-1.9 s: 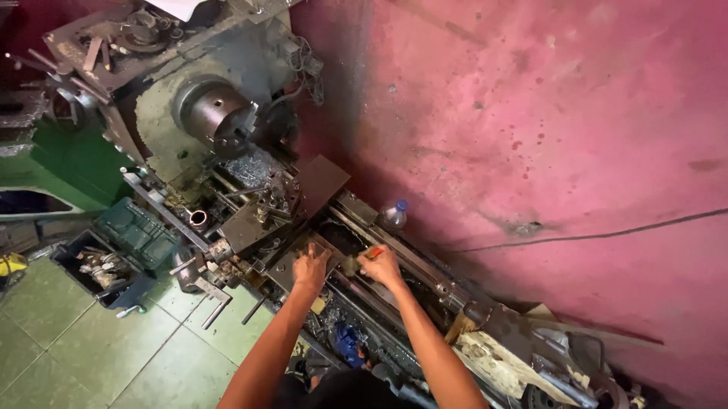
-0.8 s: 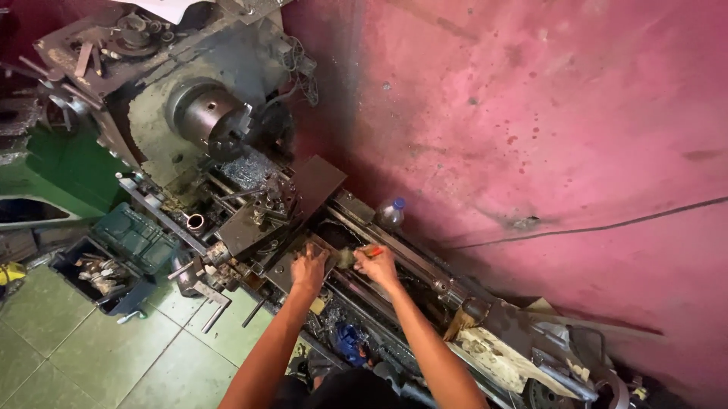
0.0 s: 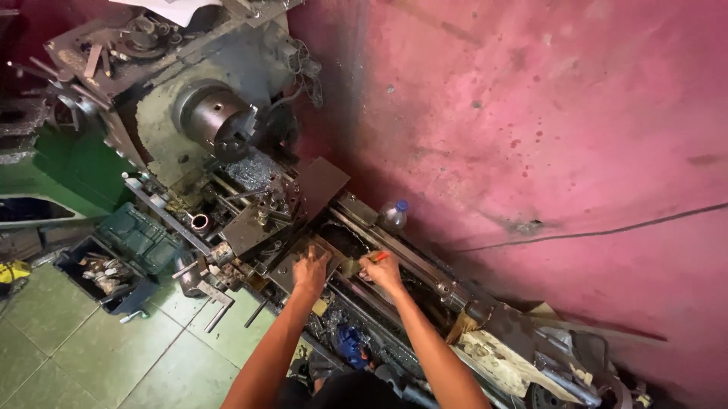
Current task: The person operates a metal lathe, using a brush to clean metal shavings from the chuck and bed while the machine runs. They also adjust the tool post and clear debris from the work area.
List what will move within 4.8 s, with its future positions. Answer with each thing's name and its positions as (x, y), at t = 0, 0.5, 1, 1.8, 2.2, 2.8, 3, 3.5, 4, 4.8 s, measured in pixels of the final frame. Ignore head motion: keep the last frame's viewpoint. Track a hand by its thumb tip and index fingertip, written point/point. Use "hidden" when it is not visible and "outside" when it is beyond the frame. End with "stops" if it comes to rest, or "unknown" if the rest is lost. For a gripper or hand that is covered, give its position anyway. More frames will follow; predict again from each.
small paintbrush with orange handle: (365, 264) (362, 274) (347, 290) (355, 284) (347, 291) (360, 284) (368, 273) (368, 266) (366, 266) (356, 248)
right hand: (361, 260)/(359, 261) (347, 273)/(352, 273) (340, 295)/(338, 285) (343, 285)/(344, 276) (340, 297)/(341, 288) (345, 283)/(348, 280) (361, 267)/(364, 267) (364, 263)/(364, 262) (357, 267)/(359, 265) (350, 248)/(351, 246)

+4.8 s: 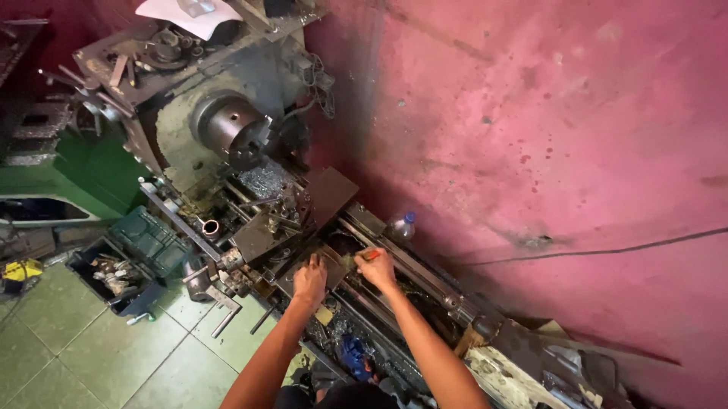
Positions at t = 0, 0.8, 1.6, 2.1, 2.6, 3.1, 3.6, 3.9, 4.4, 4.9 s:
small paintbrush with orange handle: (361, 258) (343, 246) (348, 225) (353, 224) (348, 216) (350, 217) (359, 219) (365, 222) (368, 227) (371, 231)
right hand: (354, 258)/(355, 256) (336, 245)/(337, 243) (344, 221)/(345, 220) (352, 221)/(355, 220) (345, 218)/(348, 215) (350, 221)/(354, 222) (358, 225)/(358, 224) (363, 230)/(363, 227) (363, 225)/(367, 223) (366, 229)/(370, 232)

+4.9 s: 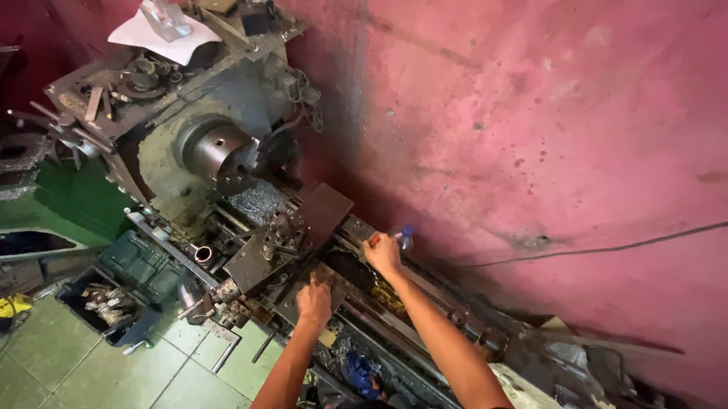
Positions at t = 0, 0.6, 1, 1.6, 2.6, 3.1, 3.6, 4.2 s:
small paintbrush with orange handle: (370, 243) (369, 247) (374, 248) (374, 250) (386, 254) (389, 254) stops
right hand: (365, 242)/(368, 244) (365, 243)/(368, 243) (366, 248)/(370, 249) (369, 247)/(373, 246) (383, 253)/(383, 249) (382, 253)/(384, 250) (389, 252)/(391, 249) (391, 251)/(392, 248)

